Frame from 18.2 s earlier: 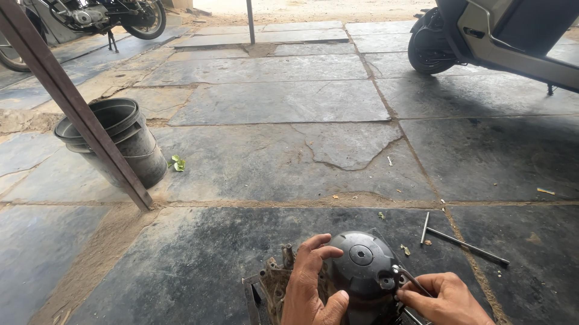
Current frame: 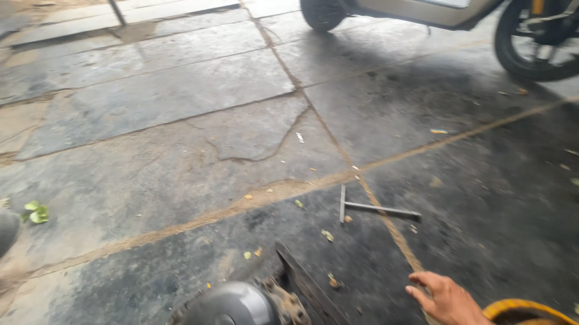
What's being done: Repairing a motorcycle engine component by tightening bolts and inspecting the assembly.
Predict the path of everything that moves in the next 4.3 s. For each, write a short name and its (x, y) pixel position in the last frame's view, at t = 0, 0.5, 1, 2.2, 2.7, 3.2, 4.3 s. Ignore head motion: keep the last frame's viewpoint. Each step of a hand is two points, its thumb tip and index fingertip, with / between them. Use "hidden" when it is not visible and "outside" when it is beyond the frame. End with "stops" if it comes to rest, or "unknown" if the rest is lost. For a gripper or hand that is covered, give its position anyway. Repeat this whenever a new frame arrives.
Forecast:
steel T-handle socket wrench: (368, 208) (351, 193) (316, 185) (186, 205) (161, 218) (183, 210) (184, 205)
right hand: (411, 292)/(415, 281) (362, 207)/(356, 189) (325, 203)/(328, 190) (181, 233)/(178, 204) (160, 241)/(149, 208) (151, 243)/(157, 222) (169, 235)/(165, 208)

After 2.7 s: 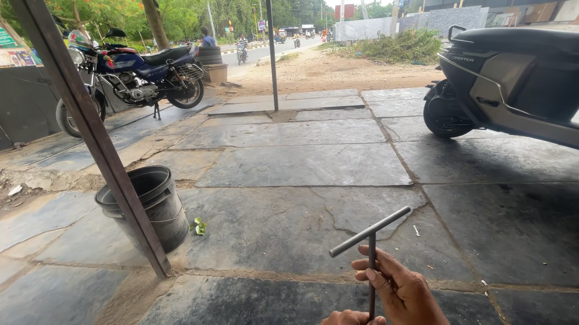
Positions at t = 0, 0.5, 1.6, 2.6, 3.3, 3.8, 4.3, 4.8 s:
steel T-handle socket wrench: (372, 256) (375, 257) (389, 252) (379, 258) (381, 257) (375, 257) (377, 255) (372, 260)
right hand: (370, 272)/(363, 247) (367, 270)/(369, 258) (379, 269)/(375, 250) (373, 276)/(372, 257) (377, 271)/(378, 257) (374, 272)/(374, 256) (377, 270)/(377, 255) (372, 272)/(370, 256)

